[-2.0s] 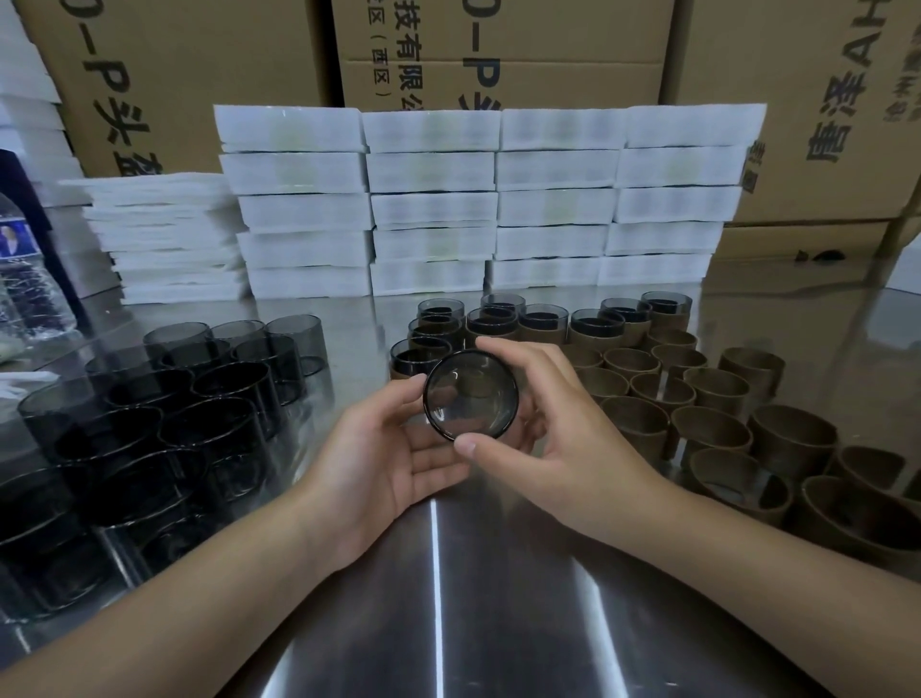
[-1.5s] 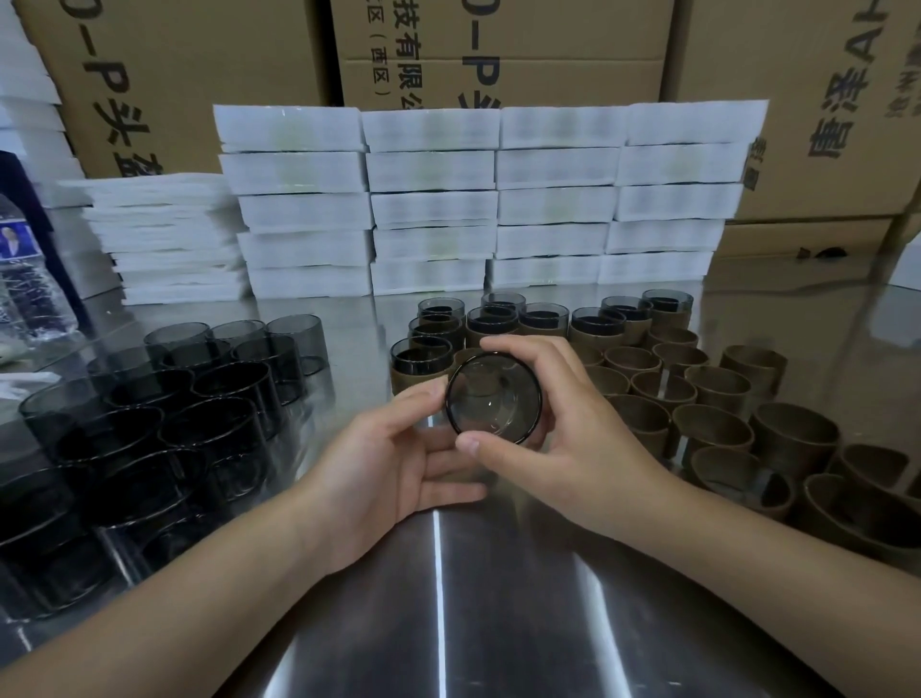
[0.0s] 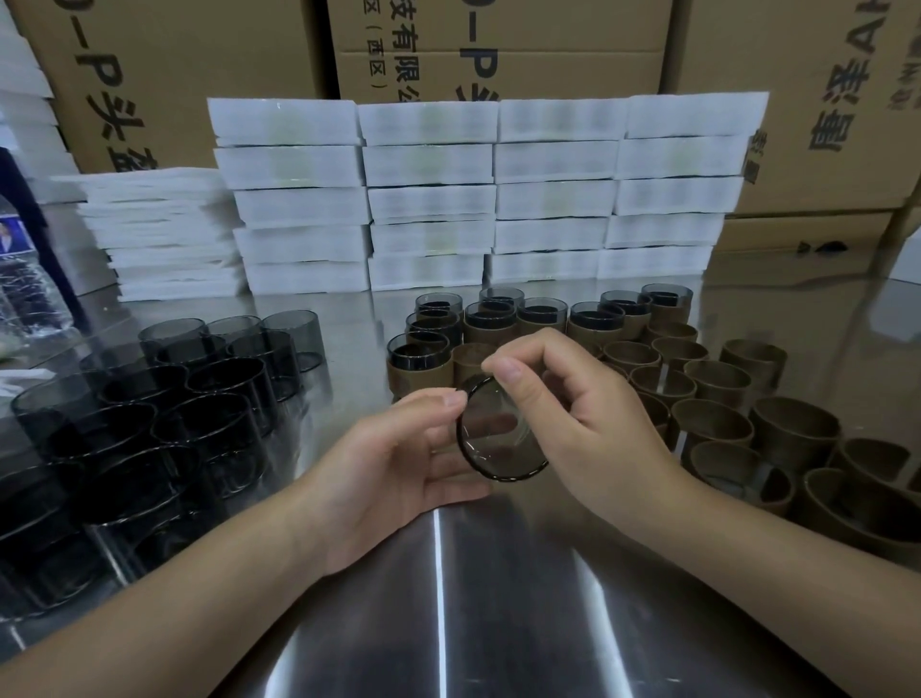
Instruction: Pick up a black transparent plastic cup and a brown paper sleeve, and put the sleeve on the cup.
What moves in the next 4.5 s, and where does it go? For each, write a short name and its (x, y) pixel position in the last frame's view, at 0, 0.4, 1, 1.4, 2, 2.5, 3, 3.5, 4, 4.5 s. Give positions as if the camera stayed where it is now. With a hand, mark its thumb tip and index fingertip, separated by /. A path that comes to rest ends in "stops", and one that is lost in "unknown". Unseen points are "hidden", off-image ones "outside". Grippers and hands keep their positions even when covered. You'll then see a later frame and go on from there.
black transparent plastic cup: (502, 427) (486, 404) (461, 388) (466, 396) (500, 429) (506, 436) (496, 409) (485, 407) (490, 399) (487, 424)
left hand: (473, 409)/(498, 401) (463, 380)/(490, 377) (424, 366)/(470, 370) (438, 372)/(479, 375) (474, 396)/(511, 404) (479, 416)/(518, 423) (487, 404)/(506, 381) (491, 385)/(507, 372) (490, 416)/(515, 375) (517, 472)/(513, 393)
right hand: (497, 361)/(486, 379) (513, 364)/(474, 344) (477, 421)/(458, 322) (449, 450)/(461, 343) (443, 476)/(465, 399) (493, 362)/(488, 400) (533, 336)/(484, 363) (474, 374)/(459, 376) (503, 366)/(453, 401) (461, 405)/(447, 418)

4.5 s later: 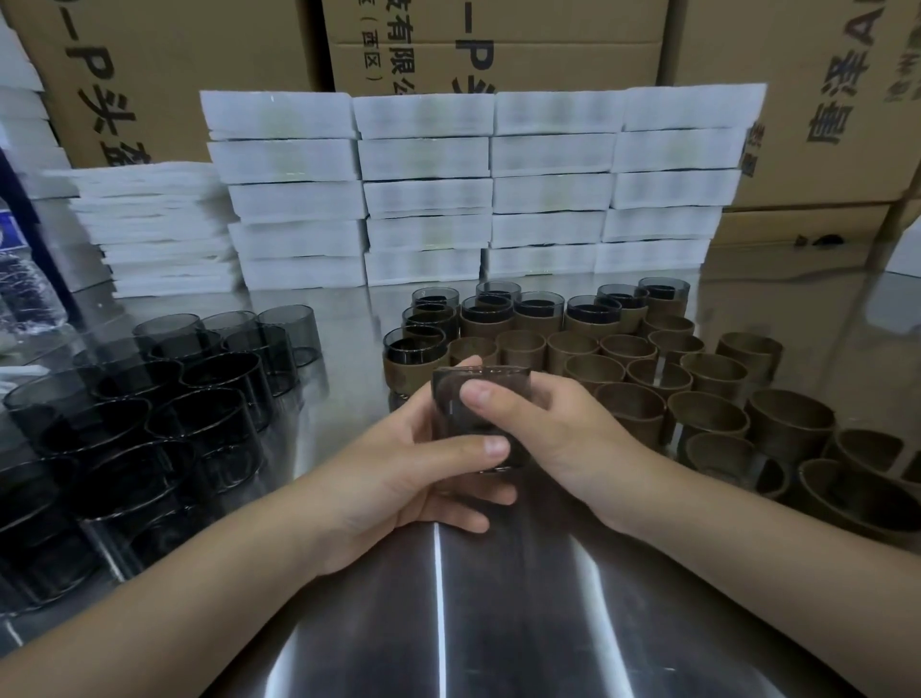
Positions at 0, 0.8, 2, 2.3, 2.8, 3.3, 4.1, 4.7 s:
black transparent plastic cup: (482, 416) (489, 398) (497, 394) (498, 392) (491, 374) (469, 364) (484, 380) (510, 389)
left hand: (512, 464)/(509, 385) (502, 419)/(521, 373) (494, 421)/(506, 376) (494, 419)/(496, 379) (474, 393)/(494, 365) (442, 360)/(469, 361) (443, 365)/(490, 420) (464, 370)/(505, 435)
right hand: (456, 397)/(442, 410) (482, 351)/(445, 392) (480, 356)/(472, 378) (492, 352)/(475, 373) (500, 338)/(483, 376) (502, 356)/(486, 315) (460, 426)/(467, 319) (456, 401)/(472, 346)

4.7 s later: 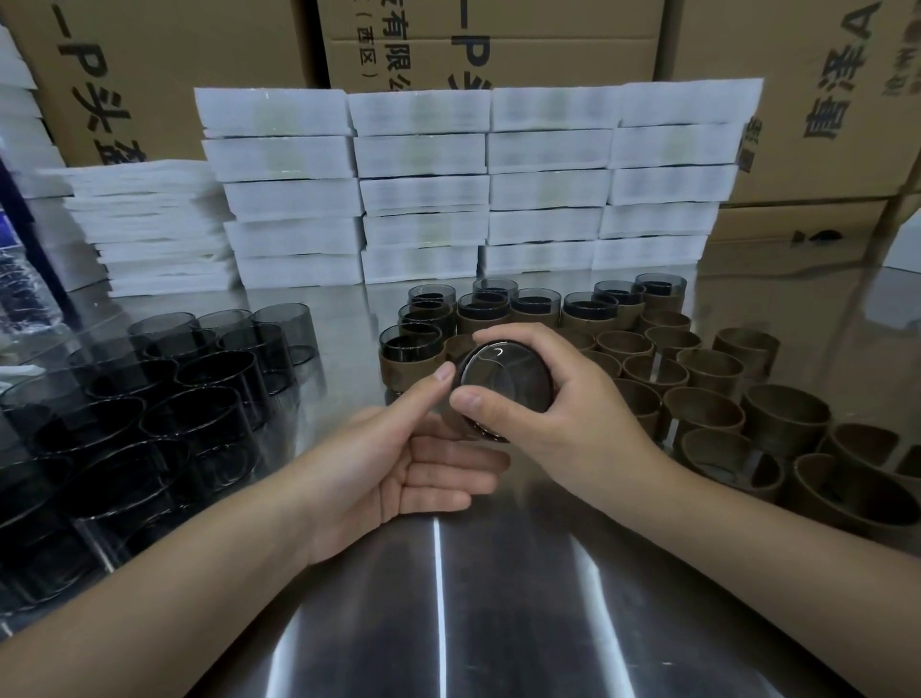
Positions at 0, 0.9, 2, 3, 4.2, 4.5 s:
black transparent plastic cup: (504, 386) (466, 404) (403, 385) (407, 387) (413, 390) (415, 398)
brown paper sleeve: (462, 348) (462, 348) (489, 363) (507, 369) (501, 343) (480, 344)
left hand: (458, 367)/(501, 432) (488, 417)/(484, 382) (409, 363)/(426, 380) (413, 369)/(430, 377) (418, 375)/(438, 371) (414, 380)/(436, 365)
right hand: (450, 398)/(466, 343) (494, 344)/(459, 381) (472, 409)/(468, 351) (512, 385)/(518, 313) (492, 369)/(516, 338) (483, 384)/(499, 339)

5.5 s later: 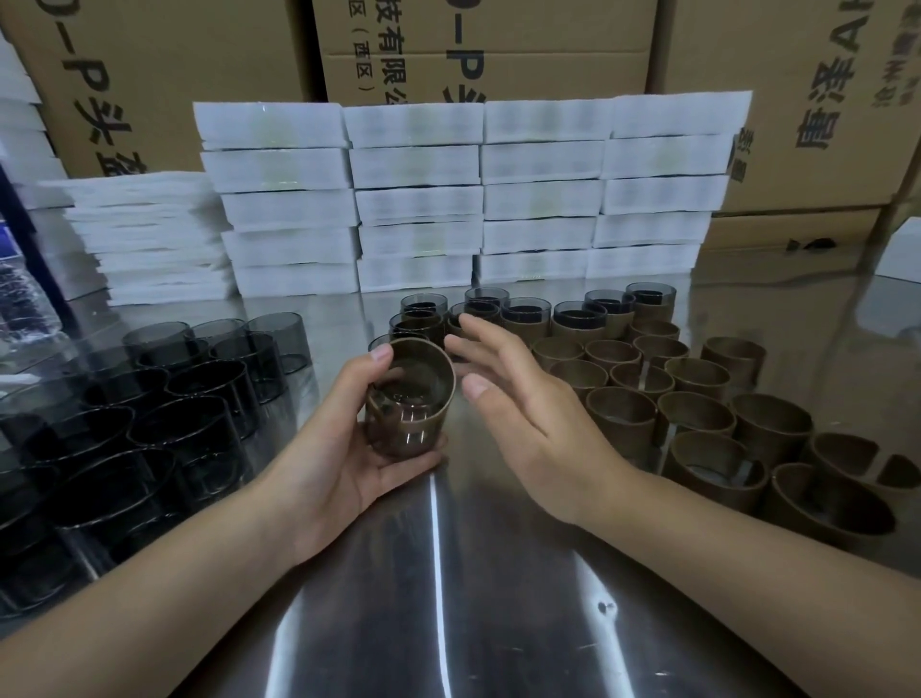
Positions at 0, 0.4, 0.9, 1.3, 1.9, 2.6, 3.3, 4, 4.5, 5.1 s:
black transparent plastic cup: (404, 413) (404, 405) (412, 410) (414, 407) (414, 378) (422, 394) (431, 391) (435, 398) stops
brown paper sleeve: (412, 379) (418, 377) (427, 378) (424, 378) (430, 378) (425, 387) (431, 399) (433, 411) stops
left hand: (389, 352)/(434, 362) (393, 355)/(423, 356) (417, 376)/(430, 368) (418, 406)/(430, 358) (416, 420)/(422, 342) (403, 362)/(444, 366) (384, 344)/(446, 361) (401, 406)/(436, 396) (396, 421)/(449, 400) (391, 425)/(448, 397)
right hand: (460, 382)/(451, 310) (451, 392)/(428, 372) (467, 370)/(435, 384) (466, 372)/(434, 369) (469, 390)/(428, 358) (456, 336)/(428, 391) (470, 347)/(432, 389) (470, 388)/(441, 407) (484, 410)/(441, 427) (470, 391)/(444, 407)

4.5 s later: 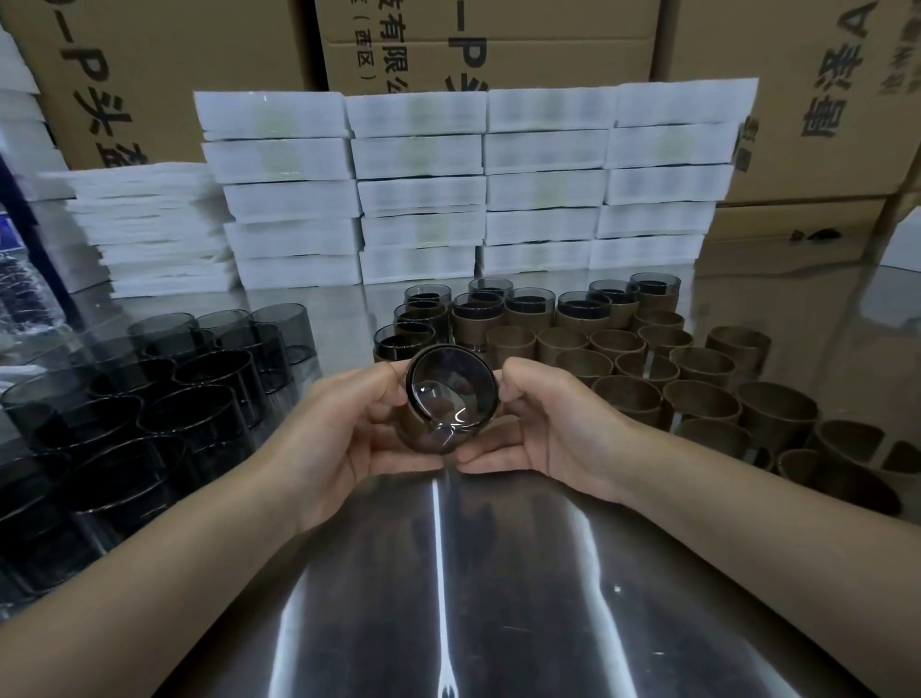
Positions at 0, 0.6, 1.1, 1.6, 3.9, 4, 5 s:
black transparent plastic cup: (449, 394) (447, 390) (447, 382) (471, 363) hidden hidden (474, 331)
brown paper sleeve: (445, 407) (444, 403) (446, 396) (468, 367) hidden hidden (467, 343)
black transparent plastic cup: (127, 501) (127, 501) (127, 501) (127, 501) (319, 368) (395, 358) (459, 390)
left hand: (404, 408)/(456, 388) (400, 412)/(455, 384) (403, 401)/(454, 374) (439, 426)/(469, 404) unknown
right hand: (491, 397)/(448, 415) (477, 379)/(451, 395) (487, 383)/(462, 391) (496, 370)/(500, 343) (333, 381)/(382, 377) (416, 372)/(449, 375) (445, 435)/(449, 339)

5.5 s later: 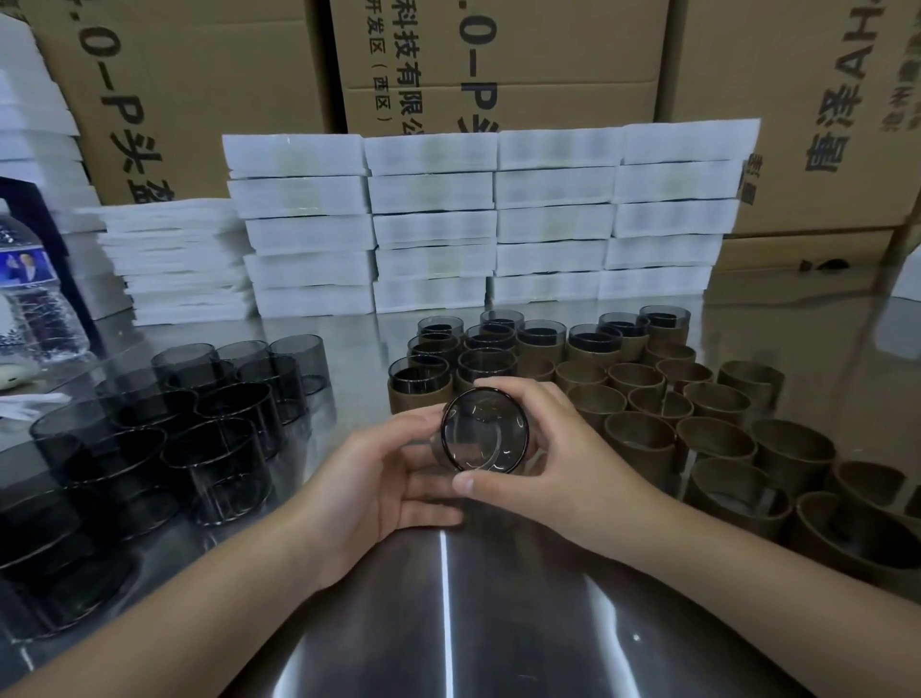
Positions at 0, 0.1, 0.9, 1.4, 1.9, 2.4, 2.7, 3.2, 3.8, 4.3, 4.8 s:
black transparent plastic cup: (482, 432) (482, 432) (506, 436) (512, 429) (511, 449) (515, 463) (504, 460) (488, 433) (466, 408) stops
left hand: (444, 421)/(489, 418) (443, 423)/(493, 422) (457, 450)/(508, 425) (460, 481)/(491, 426) (462, 486)/(495, 417) (474, 486)/(500, 411) (485, 481)/(486, 406) (459, 443)/(488, 404) (434, 416)/(472, 403) (432, 412)/(470, 399) (443, 418)/(479, 402)
right hand: (454, 495)/(458, 391) (452, 495)/(460, 391) (450, 497)/(490, 399) (457, 472)/(500, 398) (459, 468)/(507, 406) (495, 402)/(509, 415) (497, 397)/(495, 407) (513, 381)/(478, 389) (504, 399)/(470, 357) (489, 433)/(468, 358) (467, 459)/(471, 363)

